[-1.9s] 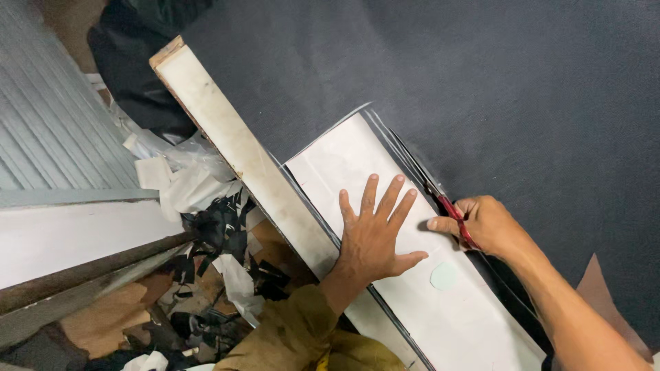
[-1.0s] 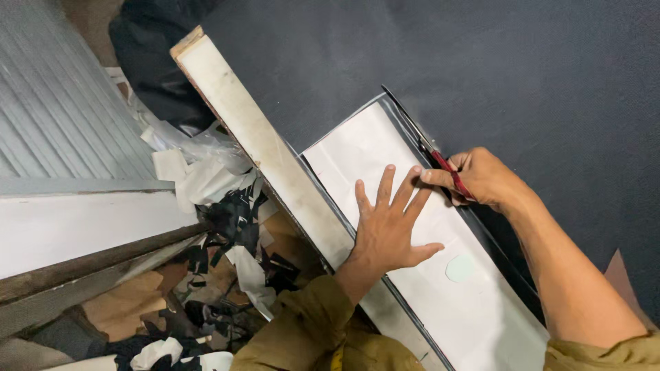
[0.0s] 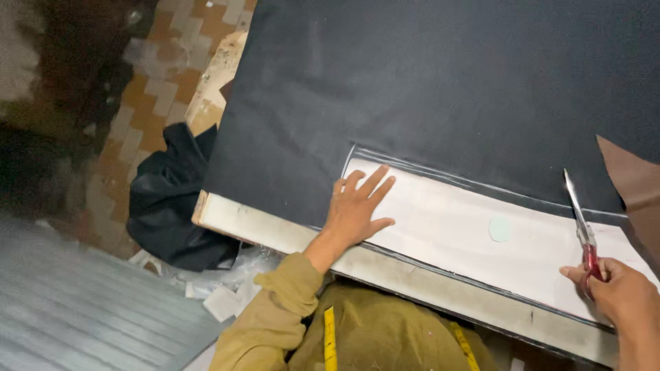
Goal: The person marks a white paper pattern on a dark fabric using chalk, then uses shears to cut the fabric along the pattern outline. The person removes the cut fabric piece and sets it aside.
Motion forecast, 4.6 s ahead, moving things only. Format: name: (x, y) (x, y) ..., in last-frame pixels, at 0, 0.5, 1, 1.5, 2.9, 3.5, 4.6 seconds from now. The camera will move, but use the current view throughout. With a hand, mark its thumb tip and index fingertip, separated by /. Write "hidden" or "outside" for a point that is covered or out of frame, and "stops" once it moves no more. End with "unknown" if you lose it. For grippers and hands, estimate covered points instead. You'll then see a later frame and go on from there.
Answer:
red-handled shears: (587, 239) (589, 242) (397, 347) (318, 312) (321, 265) (323, 244) (314, 291)
left hand: (392, 222)/(392, 178) (340, 229)/(363, 172) (339, 228)/(380, 208) (345, 224)/(399, 229) (382, 225)/(401, 231) (383, 225)/(399, 224) (369, 206)/(397, 203)
right hand: (561, 272)/(585, 281) (548, 264)/(563, 271) (405, 361)/(399, 363) (305, 323)/(303, 335) (297, 270)/(297, 284) (297, 246)/(297, 268) (292, 317)/(307, 336)

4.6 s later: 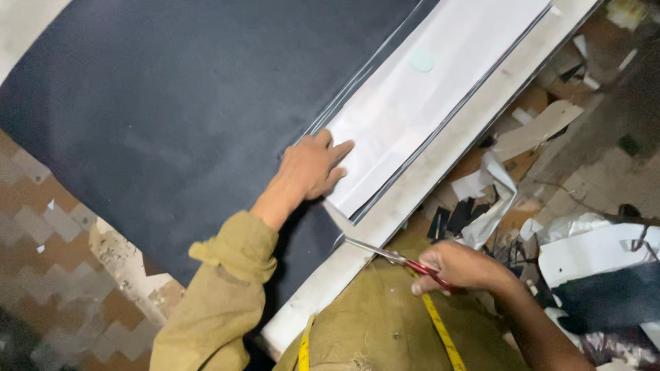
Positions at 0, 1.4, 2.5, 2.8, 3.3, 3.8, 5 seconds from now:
red-handled shears: (400, 260) (607, 40) outside outside outside outside outside
left hand: (343, 171)/(350, 144) (466, 104)/(464, 84) (474, 62)/(445, 46) (475, 59)/(445, 44) (474, 58)/(445, 42) (516, 48)/(503, 41) (518, 46)/(515, 39)
right hand: (417, 291)/(440, 284) (631, 58)/(645, 52) outside outside outside outside outside

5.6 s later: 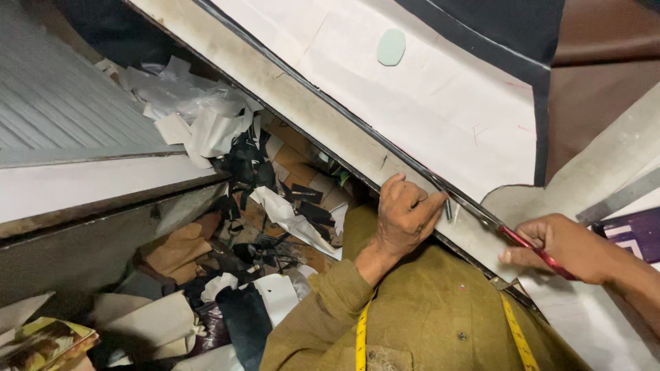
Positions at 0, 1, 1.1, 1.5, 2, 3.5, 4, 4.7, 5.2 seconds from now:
red-handled shears: (497, 226) (464, 190) (456, 186) (454, 179) (432, 160) hidden (418, 116) (425, 155) (435, 171)
thin dark fabric strip: (441, 194) (445, 192) (445, 193) (442, 192) (433, 180) hidden (340, 130) (344, 123) (344, 123)
left hand: (441, 202)/(444, 197) (449, 206)/(450, 201) (449, 207)/(450, 202) (449, 210)/(451, 203) (455, 209)/(453, 208) unknown
right hand: (489, 254)/(518, 262) (458, 221)/(488, 230) (453, 214)/(483, 225) (447, 209)/(479, 214) (424, 187)/(457, 196) unknown

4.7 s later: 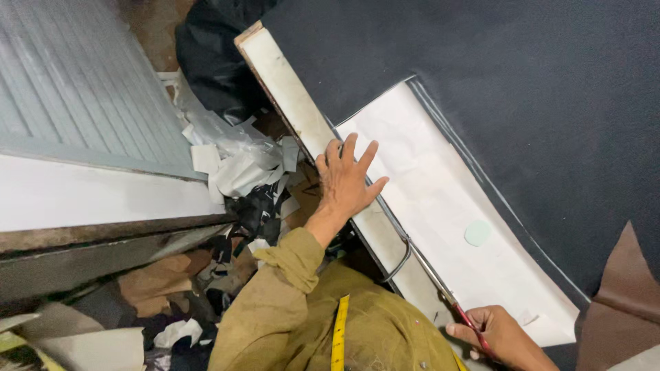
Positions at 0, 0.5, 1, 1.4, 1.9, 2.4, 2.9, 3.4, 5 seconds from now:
red-handled shears: (452, 300) (458, 316) (444, 301) (446, 303) (436, 285) (433, 280) (421, 258) (408, 236) hidden
left hand: (385, 180)/(377, 142) (381, 185)/(414, 133) (381, 190)/(396, 138) (396, 237)/(399, 233) (398, 248)/(400, 243) (394, 252)/(397, 245) stops
right hand: (448, 330)/(465, 345) (457, 341)/(472, 356) (442, 332)/(454, 344) (443, 336)/(456, 347) (435, 315)/(446, 330) (425, 310)/(442, 323) (413, 286)/(431, 300) (402, 261)/(418, 277) (364, 210)/(384, 214)

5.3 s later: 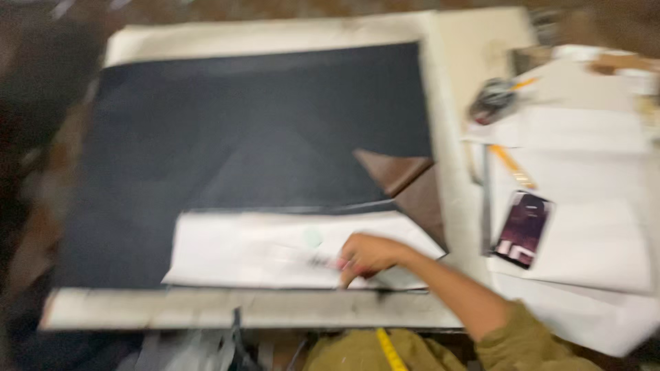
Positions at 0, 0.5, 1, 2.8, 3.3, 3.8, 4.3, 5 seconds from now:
red-handled shears: (332, 263) (390, 161) stops
white paper pattern stacked with cut fabric piece and chalk: (299, 250) (299, 250) (302, 253) (312, 246) (304, 257) (303, 256) (300, 256) (305, 246)
left hand: (267, 344)/(258, 339) (195, 270)/(184, 257) (201, 250)/(195, 208) unknown
right hand: (337, 286)/(348, 279) (405, 197)/(405, 187) (403, 278)/(407, 260) (387, 276)/(395, 260) (416, 264)/(431, 248) (412, 253)/(438, 229) (417, 258)/(436, 244) (456, 250)/(472, 237)

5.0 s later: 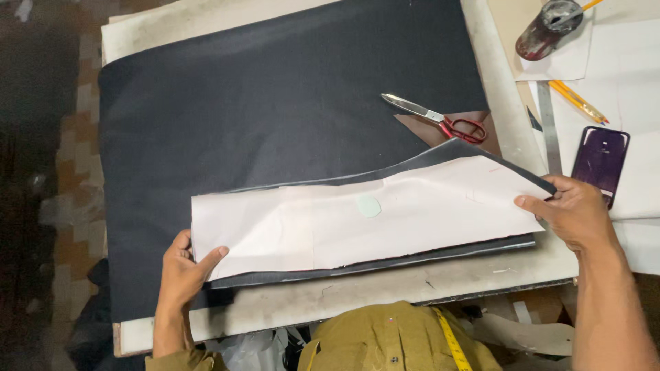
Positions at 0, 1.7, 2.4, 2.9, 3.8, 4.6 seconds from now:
red-handled shears: (440, 118) (440, 118) (439, 121) (506, 221) (418, 219) (419, 183)
white paper pattern stacked with cut fabric piece and chalk: (359, 225) (299, 92) stops
left hand: (226, 248)/(212, 235) (266, 158)/(233, 137) (378, 202)/(360, 168) (449, 186)/(442, 147) (371, 154)/(384, 134) (380, 155)/(392, 135)

